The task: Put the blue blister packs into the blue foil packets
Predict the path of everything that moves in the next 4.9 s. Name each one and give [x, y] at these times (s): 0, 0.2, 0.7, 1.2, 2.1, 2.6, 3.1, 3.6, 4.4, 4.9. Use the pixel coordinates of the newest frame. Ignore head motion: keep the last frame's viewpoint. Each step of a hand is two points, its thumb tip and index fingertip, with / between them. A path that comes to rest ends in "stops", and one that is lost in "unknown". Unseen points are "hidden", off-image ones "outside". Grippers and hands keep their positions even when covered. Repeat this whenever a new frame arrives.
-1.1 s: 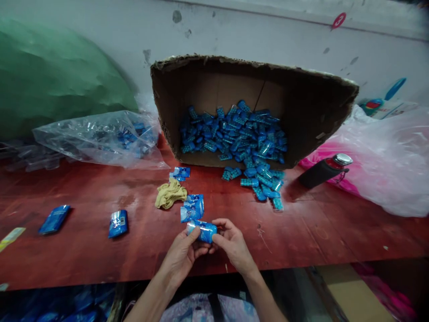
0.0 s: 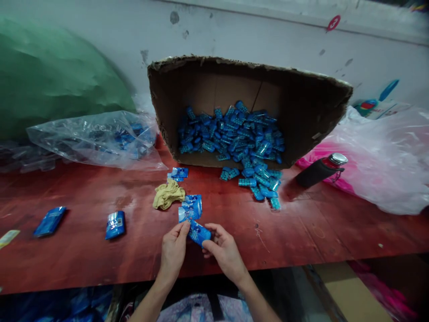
left hand: [190, 223]/[193, 225] [187, 221]/[191, 226] [190, 222]/[192, 224] [189, 224]/[193, 223] [197, 231]/[197, 233] [195, 230]/[195, 232] [194, 230]/[195, 230] [195, 227]/[196, 227] [198, 232]/[201, 230] [200, 238]/[202, 236]

